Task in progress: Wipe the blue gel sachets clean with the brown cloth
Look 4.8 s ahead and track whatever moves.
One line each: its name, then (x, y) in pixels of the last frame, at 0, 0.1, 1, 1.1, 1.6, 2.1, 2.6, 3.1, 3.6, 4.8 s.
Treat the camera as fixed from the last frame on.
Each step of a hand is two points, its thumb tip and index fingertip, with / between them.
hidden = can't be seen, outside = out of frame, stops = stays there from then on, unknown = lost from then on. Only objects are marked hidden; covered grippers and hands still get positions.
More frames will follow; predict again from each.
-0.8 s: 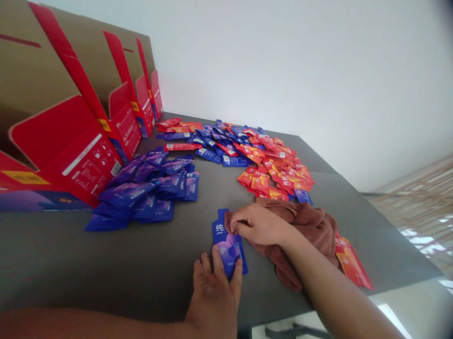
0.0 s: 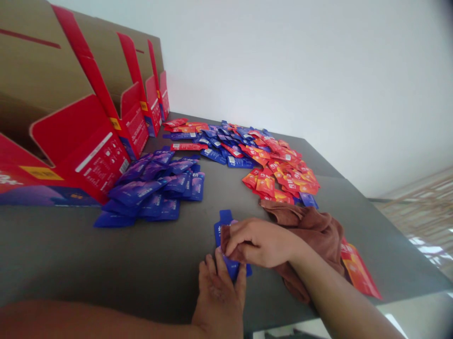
left hand: (223, 287)/(244, 266) (222, 286)/(244, 265) (229, 287)/(245, 265) (228, 288)/(245, 266) (229, 286)/(245, 265) (231, 290)/(244, 268) (233, 287)/(244, 266) (236, 289)/(244, 267) (234, 291)/(245, 268) (232, 292)/(244, 271)
right hand: (240, 246)/(225, 255) (237, 243)/(222, 250) (232, 240)/(216, 250) (232, 231)/(215, 237) (235, 234)/(219, 237) (235, 252)/(219, 252) (234, 233)/(220, 219) (234, 239)/(220, 233) (229, 253)/(213, 248) (237, 255)/(219, 248)

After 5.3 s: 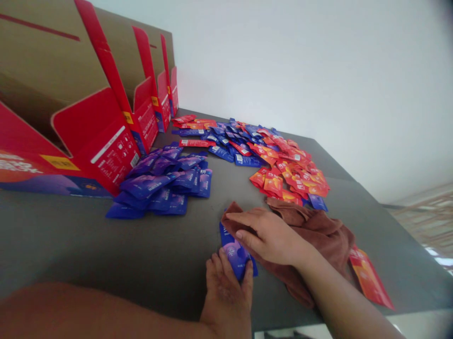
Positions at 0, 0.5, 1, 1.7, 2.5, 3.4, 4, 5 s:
brown cloth: (311, 236) (314, 237) (312, 236) (312, 230) (314, 227) (315, 227) (315, 230) (314, 243)
left hand: (235, 288)/(250, 264) (235, 292)/(247, 270) (237, 287)/(250, 264) (228, 288)/(251, 265) (228, 286)/(250, 264) (219, 265)/(236, 246) (217, 254)/(233, 237) (226, 273)/(233, 257)
right hand: (240, 236)/(225, 218) (239, 266)/(223, 266) (240, 244)/(223, 229) (250, 229)/(237, 222) (252, 238)/(236, 222) (262, 251)/(264, 256) (257, 250)/(246, 249) (240, 259)/(234, 257)

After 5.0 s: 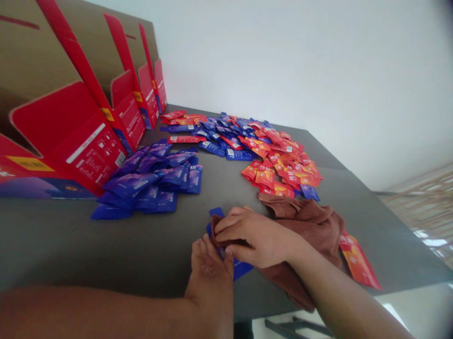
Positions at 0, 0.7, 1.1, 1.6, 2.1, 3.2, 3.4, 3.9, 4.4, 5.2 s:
brown cloth: (301, 232) (300, 229) (304, 230) (297, 235) (296, 232) (297, 228) (297, 229) (292, 229) stops
blue gel sachet: (227, 247) (226, 247) (227, 250) (218, 231) (222, 237) (220, 234) (221, 234) (222, 235) (226, 234) (225, 233)
left hand: (217, 266)/(225, 251) (217, 266)/(225, 251) (208, 264)/(221, 245) (214, 257)/(226, 241) (215, 272)/(227, 251) (221, 277)/(231, 253) (221, 278)/(229, 257) (225, 280)/(233, 257) (233, 272)/(234, 254) (229, 274)/(236, 253)
right hand: (229, 253)/(224, 251) (227, 256)/(226, 254) (243, 281)/(214, 237) (225, 248)/(212, 218) (233, 273)/(208, 240) (232, 228)/(216, 223) (231, 248)/(221, 249) (222, 220)/(212, 224) (226, 223)/(213, 225) (228, 232)/(214, 238)

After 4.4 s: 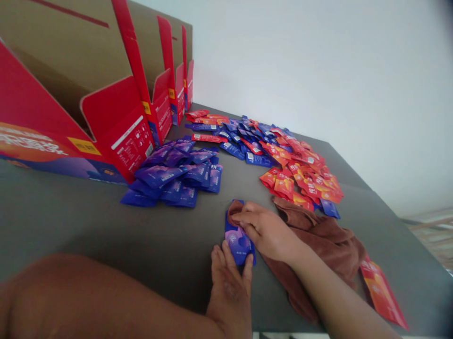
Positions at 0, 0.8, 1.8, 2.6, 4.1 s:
brown cloth: (315, 245) (316, 243) (317, 243) (320, 239) (325, 236)
right hand: (244, 226)/(230, 226) (246, 235)/(231, 239) (245, 233)/(229, 234) (257, 222)/(241, 221) (262, 229)/(247, 234)

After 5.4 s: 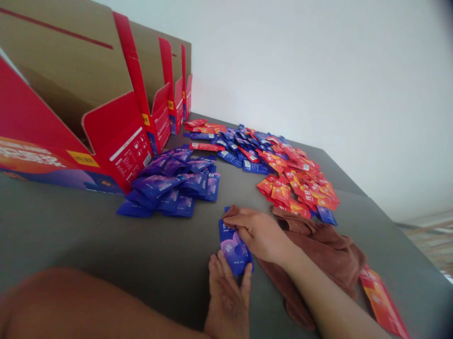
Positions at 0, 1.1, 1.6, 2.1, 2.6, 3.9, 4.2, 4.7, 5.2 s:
brown cloth: (314, 250) (317, 253) (315, 254) (318, 252) (313, 253) (320, 258) (321, 256) (318, 259) (319, 250)
left hand: (240, 288)/(246, 268) (240, 289)/(247, 268) (238, 289)/(248, 267) (241, 291)/(247, 268) (238, 292)/(247, 270) (225, 290)/(247, 265) (225, 288)/(247, 265) (241, 289)/(247, 267) (239, 289)/(248, 267)
right hand: (239, 227)/(223, 225) (243, 248)/(224, 252) (247, 229)/(231, 228) (253, 248)/(235, 253) (232, 235)/(219, 228) (241, 246)/(223, 244) (250, 225)/(235, 221) (239, 251)/(224, 251) (255, 240)/(237, 243)

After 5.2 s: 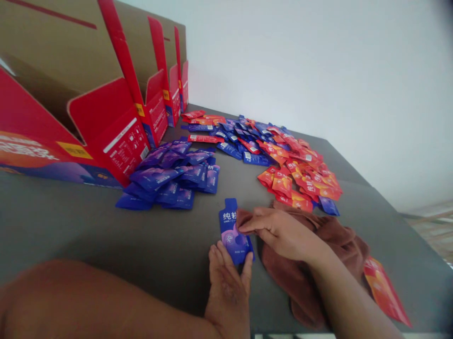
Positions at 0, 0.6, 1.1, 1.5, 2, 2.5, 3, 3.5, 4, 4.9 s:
left hand: (241, 277)/(249, 257) (242, 277)/(251, 256) (244, 279)/(243, 261) (239, 276)/(250, 254) (239, 278)/(246, 257) (227, 276)/(248, 254) (235, 276)/(246, 256) (226, 277)/(248, 253) (233, 277)/(241, 254) (235, 279)/(242, 258)
right hand: (256, 230)/(237, 233) (252, 219)/(235, 216) (238, 246)/(225, 247) (251, 216)/(236, 212) (246, 244)/(226, 244) (250, 216)/(234, 209) (237, 237)/(221, 231) (250, 221)/(238, 218) (236, 241)/(225, 239) (240, 246)/(225, 245)

